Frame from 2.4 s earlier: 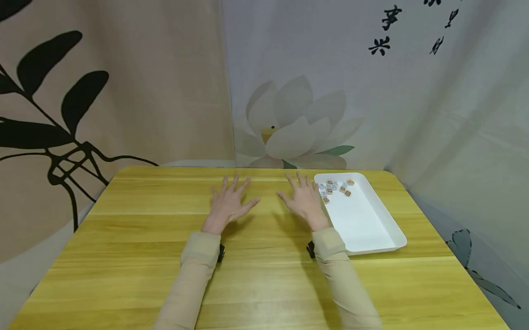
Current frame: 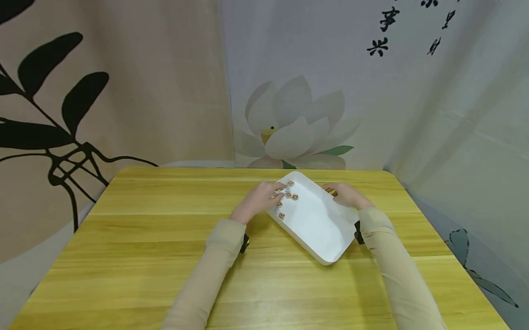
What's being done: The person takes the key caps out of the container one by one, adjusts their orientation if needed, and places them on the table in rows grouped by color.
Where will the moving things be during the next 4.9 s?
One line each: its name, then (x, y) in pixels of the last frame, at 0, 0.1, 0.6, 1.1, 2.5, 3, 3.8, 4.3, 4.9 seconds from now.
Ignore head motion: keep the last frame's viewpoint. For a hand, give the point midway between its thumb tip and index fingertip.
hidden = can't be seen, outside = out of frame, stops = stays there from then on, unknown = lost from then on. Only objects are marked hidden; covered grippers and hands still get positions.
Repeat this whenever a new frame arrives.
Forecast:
orange key cap: (288, 195) (288, 195) (288, 195) hidden hidden hidden (278, 194) (249, 196) (240, 204)
left hand: (282, 191) (284, 191) (292, 192) (286, 201) (286, 199) (284, 199) (273, 195) (246, 197) (237, 204)
right hand: (323, 191) (321, 192) (314, 193) (312, 194) (314, 194) (318, 197) (330, 200) (332, 204) (319, 188)

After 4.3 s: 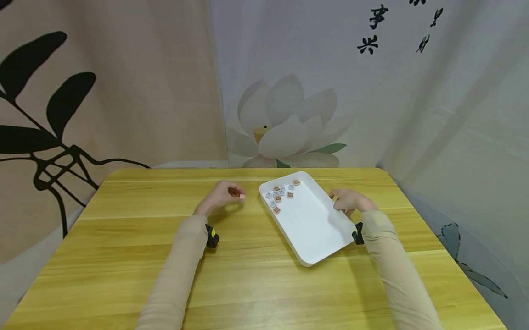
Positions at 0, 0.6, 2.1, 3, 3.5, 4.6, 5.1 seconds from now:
orange key cap: (242, 196) (233, 205) hidden (227, 206) stops
left hand: (240, 197) (230, 205) (248, 189) (285, 192) (293, 190) (292, 200) (289, 204)
right hand: (326, 203) (313, 187) (317, 188) (317, 193) stops

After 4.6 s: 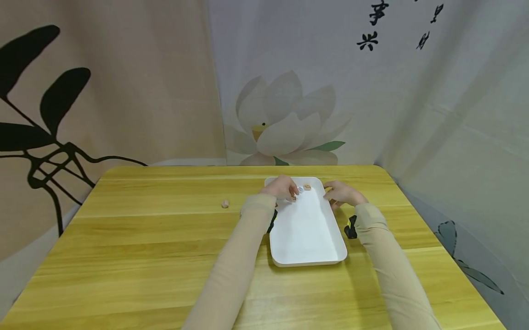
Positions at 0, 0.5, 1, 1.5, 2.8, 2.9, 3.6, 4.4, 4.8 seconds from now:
orange key cap: (293, 197) (292, 199) (293, 196) (287, 192) (234, 192) (228, 194) (214, 204) stops
left hand: (291, 198) (288, 202) (289, 199) (283, 194) (233, 194) (227, 196) (211, 206) (213, 194) (253, 176)

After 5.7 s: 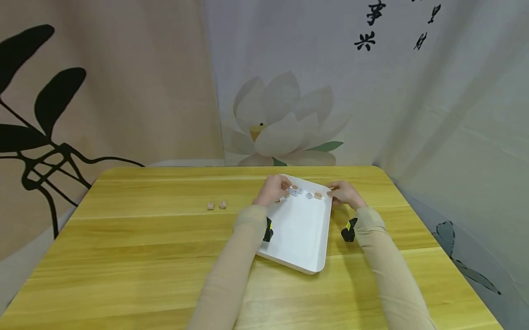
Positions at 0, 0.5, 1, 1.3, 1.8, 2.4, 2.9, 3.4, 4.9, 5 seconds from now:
orange key cap: (286, 194) (286, 193) (289, 191) (287, 189) (281, 180) (245, 178) (220, 190) (202, 200) hidden (201, 206)
left hand: (285, 189) (284, 193) (287, 192) (285, 188) (279, 181) (244, 180) (217, 192) (199, 201) (244, 181) (257, 181)
right hand: (321, 189) (322, 190) (321, 189) (322, 189) (321, 189) (324, 191) (330, 195) (330, 195) (326, 191) (326, 191)

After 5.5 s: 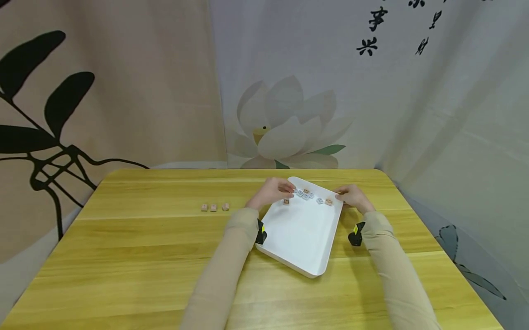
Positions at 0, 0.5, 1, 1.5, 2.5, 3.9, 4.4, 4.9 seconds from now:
orange key cap: (286, 202) (287, 199) (287, 200) (286, 199) (290, 194) (228, 193) (197, 201) (194, 207)
left hand: (289, 193) (287, 199) (286, 202) (285, 200) (289, 194) (225, 193) (194, 203) (191, 208)

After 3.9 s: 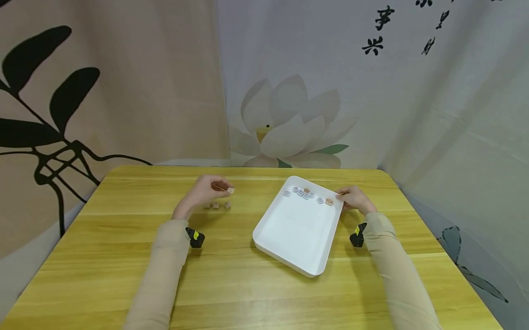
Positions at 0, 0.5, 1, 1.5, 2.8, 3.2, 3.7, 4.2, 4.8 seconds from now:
orange key cap: (231, 191) (200, 199) (197, 205) stops
orange key cap: (307, 190) (307, 190) (307, 190) (307, 190) (307, 190) (307, 190) (305, 194) (305, 196) (305, 200)
left hand: (227, 191) (196, 201) (193, 206) (192, 205) (291, 178) (302, 186) (302, 191) (302, 198) (303, 202)

